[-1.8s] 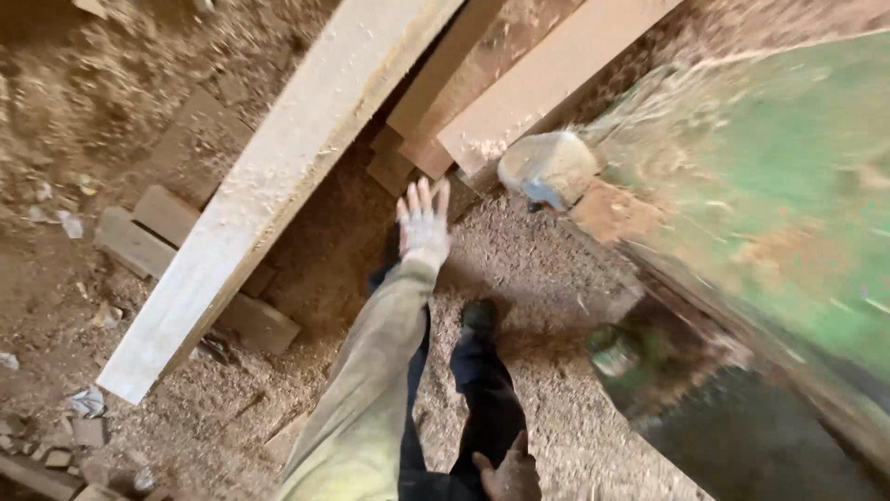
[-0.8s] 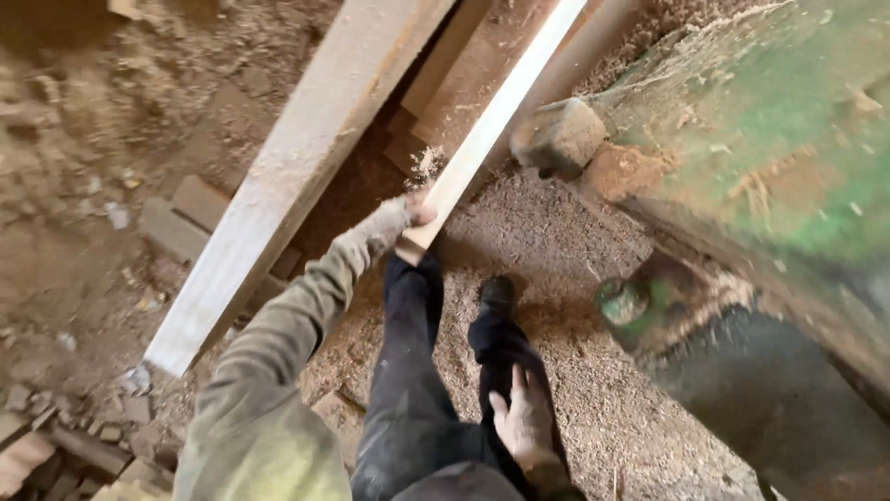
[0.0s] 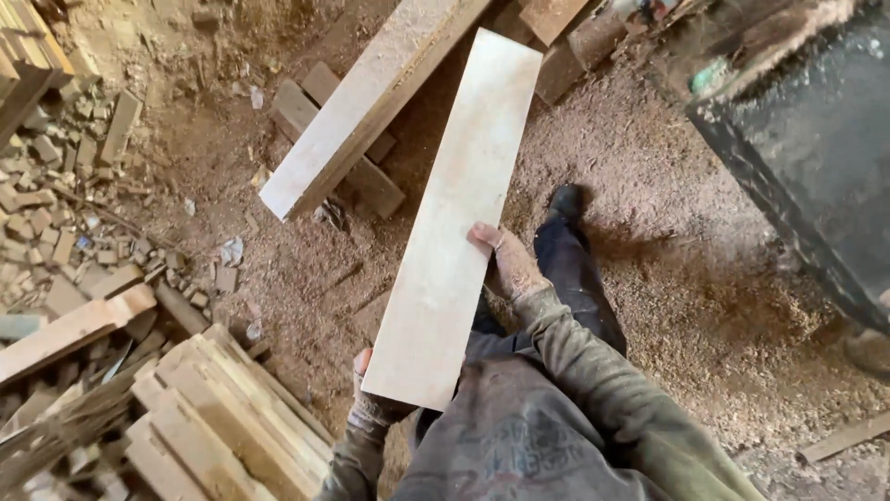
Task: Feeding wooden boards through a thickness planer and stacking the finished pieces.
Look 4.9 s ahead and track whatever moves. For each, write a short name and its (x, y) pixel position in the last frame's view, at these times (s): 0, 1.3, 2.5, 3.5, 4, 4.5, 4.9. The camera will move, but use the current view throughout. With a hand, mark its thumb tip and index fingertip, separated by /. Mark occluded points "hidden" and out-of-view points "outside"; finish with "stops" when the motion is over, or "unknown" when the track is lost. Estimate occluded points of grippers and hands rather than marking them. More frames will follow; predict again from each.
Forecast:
pale wooden board: (456, 223) (594, 403) (695, 332) (438, 416) (447, 431) (456, 463) (472, 447)
left hand: (367, 348)/(403, 344) (367, 429)/(340, 413) (491, 395)/(500, 381) (349, 373)/(395, 351) (386, 383)/(425, 370) (372, 352)/(427, 331) (426, 378)/(472, 369)
right hand: (472, 220)/(474, 217) (511, 339)/(492, 311) (624, 343)/(655, 333) (525, 433)/(536, 429) (472, 389)/(499, 352) (488, 486)/(500, 458) (504, 475)/(503, 471)

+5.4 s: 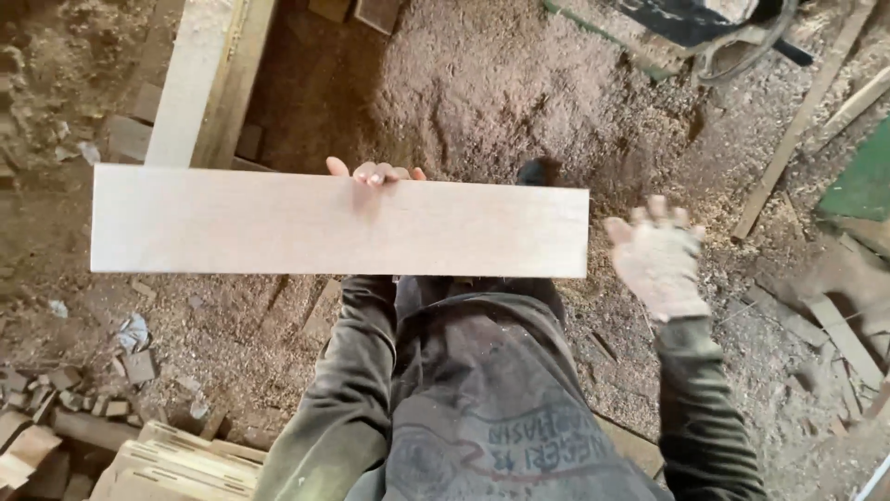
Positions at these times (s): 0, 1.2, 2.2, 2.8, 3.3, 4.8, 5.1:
pale wooden board: (341, 223) (599, 61) outside outside outside outside outside
left hand: (340, 171)/(358, 179) (528, 160)/(517, 153) (540, 96)/(534, 89) (569, 63)/(558, 62) (585, 12)/(573, 6) (672, 113)/(647, 127) (832, 28)/(824, 30)
right hand: (599, 230)/(620, 197) (590, 161)/(569, 176) (597, 84)/(583, 97) (621, 53)/(595, 75) (638, 18)/(609, 45) (792, 172)/(783, 180) (770, 162)/(756, 173)

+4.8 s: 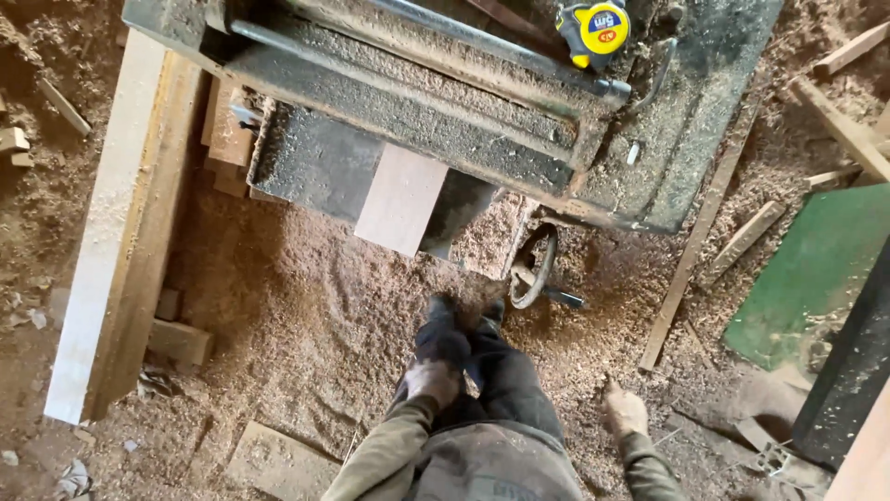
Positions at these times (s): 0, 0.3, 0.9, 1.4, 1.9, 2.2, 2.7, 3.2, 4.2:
pale wooden board: (403, 195) (403, 195) (403, 195) (403, 195) (403, 195) outside outside outside hidden
left hand: (458, 368)/(447, 370) (544, 342)/(542, 338) outside outside outside outside outside outside outside
right hand: (608, 394)/(604, 398) (597, 372)/(594, 374) (715, 228)/(715, 223) outside outside outside outside outside unknown

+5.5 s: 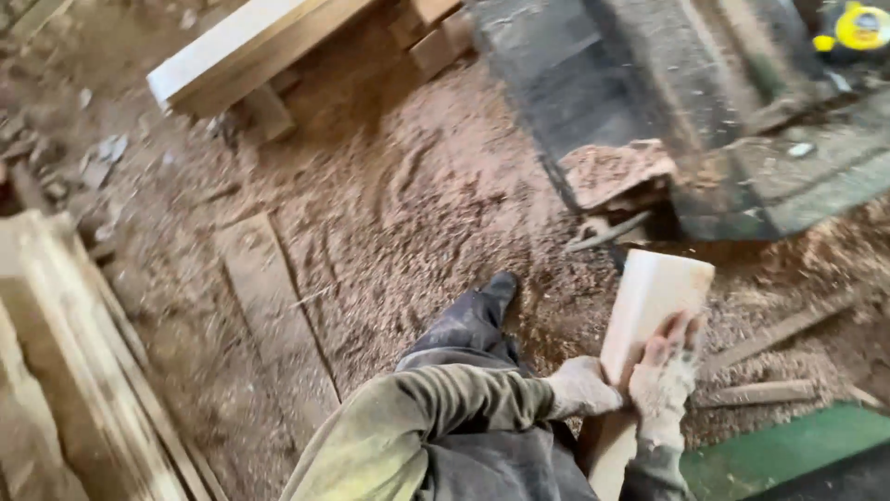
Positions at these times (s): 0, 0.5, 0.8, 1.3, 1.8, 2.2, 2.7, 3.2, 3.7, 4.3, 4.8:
pale wooden board: (640, 362) (459, 321) (389, 239) (289, 146) (322, 156) stops
brown wooden board with a knot: hidden hidden outside outside outside outside outside outside outside (289, 65) (296, 97)
left hand: (636, 399)/(631, 388) (419, 284)/(415, 288) (346, 245)/(341, 260) (281, 374)/(285, 390) (307, 238)/(311, 254) (347, 98)/(340, 108) (409, 10)/outside (431, 22)/outside (339, 9)/(361, 37) (267, 119)/(282, 140) (314, 141)/(320, 134)
right hand: (667, 335)/(678, 330) (578, 407)/(576, 411) (476, 307)/(486, 278) (367, 121)/(383, 120) (458, 197)/(467, 205) (456, 145)/(454, 157) (398, 167)/(435, 178) (385, 154)/(420, 166) (382, 81)/(393, 99) (301, 97)/(311, 104) (280, 206)/(318, 187)

